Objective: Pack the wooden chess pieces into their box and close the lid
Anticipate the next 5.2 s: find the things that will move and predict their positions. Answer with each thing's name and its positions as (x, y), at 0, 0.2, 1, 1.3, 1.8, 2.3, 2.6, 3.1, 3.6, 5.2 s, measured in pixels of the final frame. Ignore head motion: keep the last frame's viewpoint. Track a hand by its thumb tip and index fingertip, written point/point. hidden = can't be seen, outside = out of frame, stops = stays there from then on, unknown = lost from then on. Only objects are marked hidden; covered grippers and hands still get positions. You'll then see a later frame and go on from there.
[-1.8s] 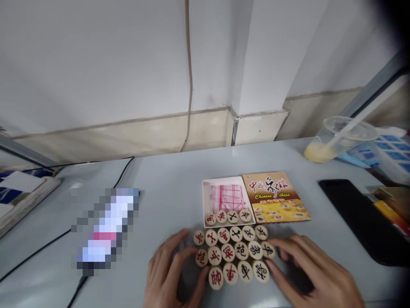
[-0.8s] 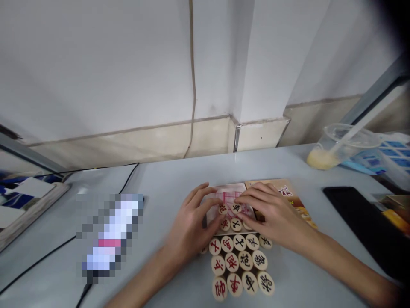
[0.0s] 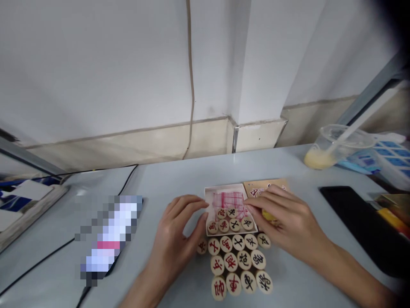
red soldier wooden chess disc: (202, 247) (202, 246) (202, 254) (200, 248) (212, 204) (210, 210) (212, 214) stops
black soldier wooden chess disc: (264, 240) (263, 240) (268, 248) (270, 245) (244, 199) (243, 207) (242, 210) stops
red general wooden chess disc: (218, 287) (218, 287) (218, 287) (218, 287) (218, 287) (218, 287) (218, 287) (218, 287) (218, 287) (219, 265)
black general wooden chess disc: (264, 281) (264, 281) (264, 281) (264, 281) (264, 281) (264, 281) (264, 281) (264, 281) (264, 281) (258, 264)
left hand: (204, 215)/(210, 209) (197, 246)/(202, 239) (197, 264)/(198, 247) (200, 258)/(197, 244) (210, 208)/(212, 201) (209, 215)/(212, 207) (208, 211)/(211, 197) (205, 207)/(207, 193) (208, 209)/(210, 208) (214, 273)/(216, 257)
right hand: (254, 210)/(246, 207) (272, 240)/(260, 233) (277, 262)/(270, 245) (279, 258)/(274, 240) (248, 203)/(248, 197) (247, 211)/(243, 203) (248, 210)/(242, 206) (262, 198)/(244, 187) (261, 199)/(243, 189) (267, 274)/(260, 258)

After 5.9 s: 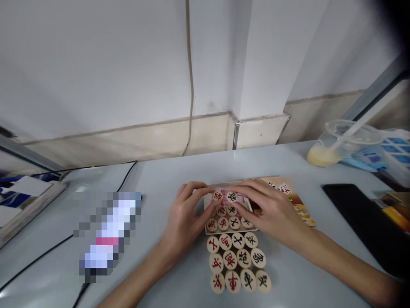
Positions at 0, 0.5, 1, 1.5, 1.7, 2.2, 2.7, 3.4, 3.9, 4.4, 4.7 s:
red soldier wooden chess disc: (216, 263) (216, 263) (216, 263) (216, 263) (217, 263) (217, 264) (218, 238) (210, 197) (209, 200) stops
black elephant wooden chess disc: (258, 258) (258, 258) (258, 258) (258, 258) (258, 258) (258, 258) (248, 233) (238, 193) (240, 198) stops
left hand: (216, 201)/(218, 192) (212, 201)/(219, 197) (211, 201)/(219, 197) (204, 210)/(210, 210) (209, 256)/(210, 255) (216, 270)/(213, 258) (215, 244)/(217, 232) (208, 200)/(210, 192) (208, 201)/(213, 196) (204, 198)/(207, 187) (206, 223)/(210, 215)
right hand: (238, 202)/(229, 191) (239, 201)/(232, 201) (243, 200)/(236, 199) (256, 217)/(248, 215) (268, 259)/(263, 249) (265, 269)/(262, 250) (260, 243)/(249, 226) (243, 197)/(238, 190) (244, 197)/(239, 193) (246, 196)/(239, 192) (253, 230)/(244, 230)

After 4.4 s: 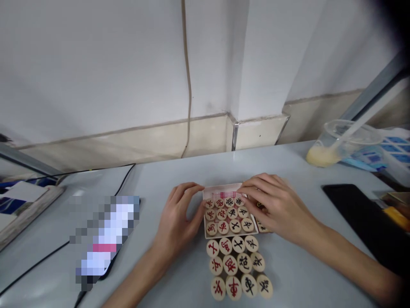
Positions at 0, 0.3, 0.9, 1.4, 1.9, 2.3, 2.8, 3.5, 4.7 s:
red advisor wooden chess disc: (213, 247) (213, 247) (213, 248) (214, 248) (215, 245) (221, 201) (220, 209) (210, 194) (208, 196)
black soldier wooden chess disc: (252, 243) (252, 243) (252, 244) (253, 244) (253, 238) (234, 199) (232, 209) (239, 189) (237, 191)
left hand: (203, 201)/(207, 190) (205, 227)/(209, 219) (209, 256)/(208, 246) (209, 256)/(208, 243) (209, 253)/(211, 240) (218, 209)/(218, 201) (215, 214)/(218, 204) (209, 197)/(207, 191) (206, 199)/(209, 190)
right hand: (246, 199)/(239, 194) (254, 235)/(245, 234) (261, 254)/(259, 240) (262, 252)/(258, 239) (264, 248)/(258, 233) (241, 205)/(235, 195) (240, 214)/(233, 204) (244, 192)/(239, 185) (244, 198)/(236, 195)

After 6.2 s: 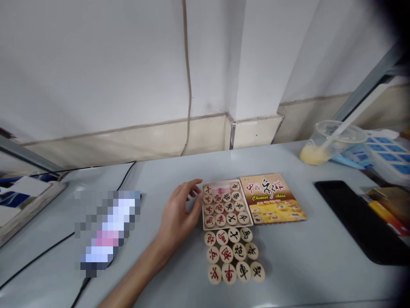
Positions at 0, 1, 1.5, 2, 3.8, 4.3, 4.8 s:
red soldier wooden chess disc: (215, 275) (215, 275) (215, 275) (215, 275) (212, 242) (219, 187) (219, 197)
black soldier wooden chess disc: (258, 272) (258, 272) (258, 272) (258, 272) (253, 242) (230, 185) (230, 192)
left hand: (202, 194)/(204, 182) (203, 195)/(204, 183) (205, 197)/(206, 185) (205, 196)/(205, 185) (210, 243)/(213, 225) (219, 194)/(220, 182) (217, 202)/(218, 191)

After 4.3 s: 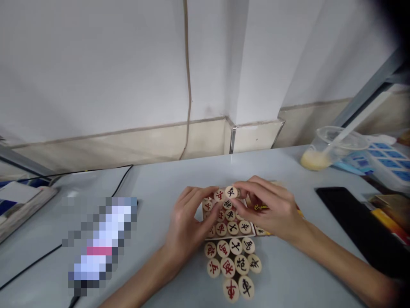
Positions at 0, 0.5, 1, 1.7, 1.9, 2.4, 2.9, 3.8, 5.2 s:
red soldier wooden chess disc: (220, 195) (219, 205) (218, 200) (217, 195) stops
black soldier wooden chess disc: (254, 264) (254, 264) (254, 264) (254, 264) (254, 264) (254, 264) (254, 264) (254, 264) (262, 262)
left hand: (220, 202)/(221, 191) (218, 211)/(218, 200) (217, 205)/(215, 195) (212, 197)/(217, 190) (212, 198)/(216, 189) (210, 194)/(214, 190) (210, 194)/(214, 189) (207, 193)/(213, 188) (203, 280)/(206, 263)
right hand: (238, 198)/(232, 189) (235, 207)/(233, 193) (234, 204)/(232, 194) (234, 196)/(225, 192) (232, 200)/(223, 198) (230, 210)/(219, 207) (244, 191)/(233, 187) (242, 189)/(231, 184) (269, 273)/(267, 255)

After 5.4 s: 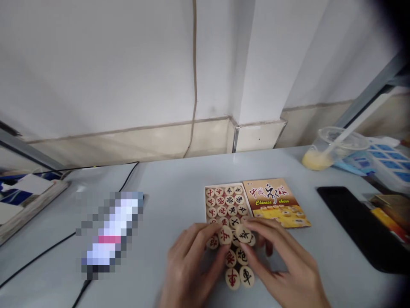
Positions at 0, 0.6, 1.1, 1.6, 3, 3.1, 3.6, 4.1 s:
red soldier wooden chess disc: (225, 235) (214, 225) stops
black soldier wooden chess disc: (243, 233) (246, 222) (247, 221) (247, 222) hidden hidden hidden hidden
red cannon wooden chess disc: (213, 242) hidden hidden (214, 242) (227, 230) (226, 227) (225, 228) (225, 224)
black horse wooden chess disc: (251, 240) hidden hidden (250, 240) (243, 229) (239, 226) (238, 228) (236, 222)
left hand: (219, 244)/(222, 229) (210, 230)/(212, 217) (209, 233)/(218, 222) (207, 248)/(214, 244) (222, 239)/(226, 220) (221, 236)/(226, 219) (218, 235)/(224, 220) (217, 231)/(226, 217)
right hand: (253, 245)/(248, 227) (248, 231)/(247, 215) (250, 231)/(244, 223) (260, 254)/(251, 242) (251, 239)/(246, 222) (247, 236)/(240, 219) (245, 237)/(240, 225) (245, 229)/(238, 222)

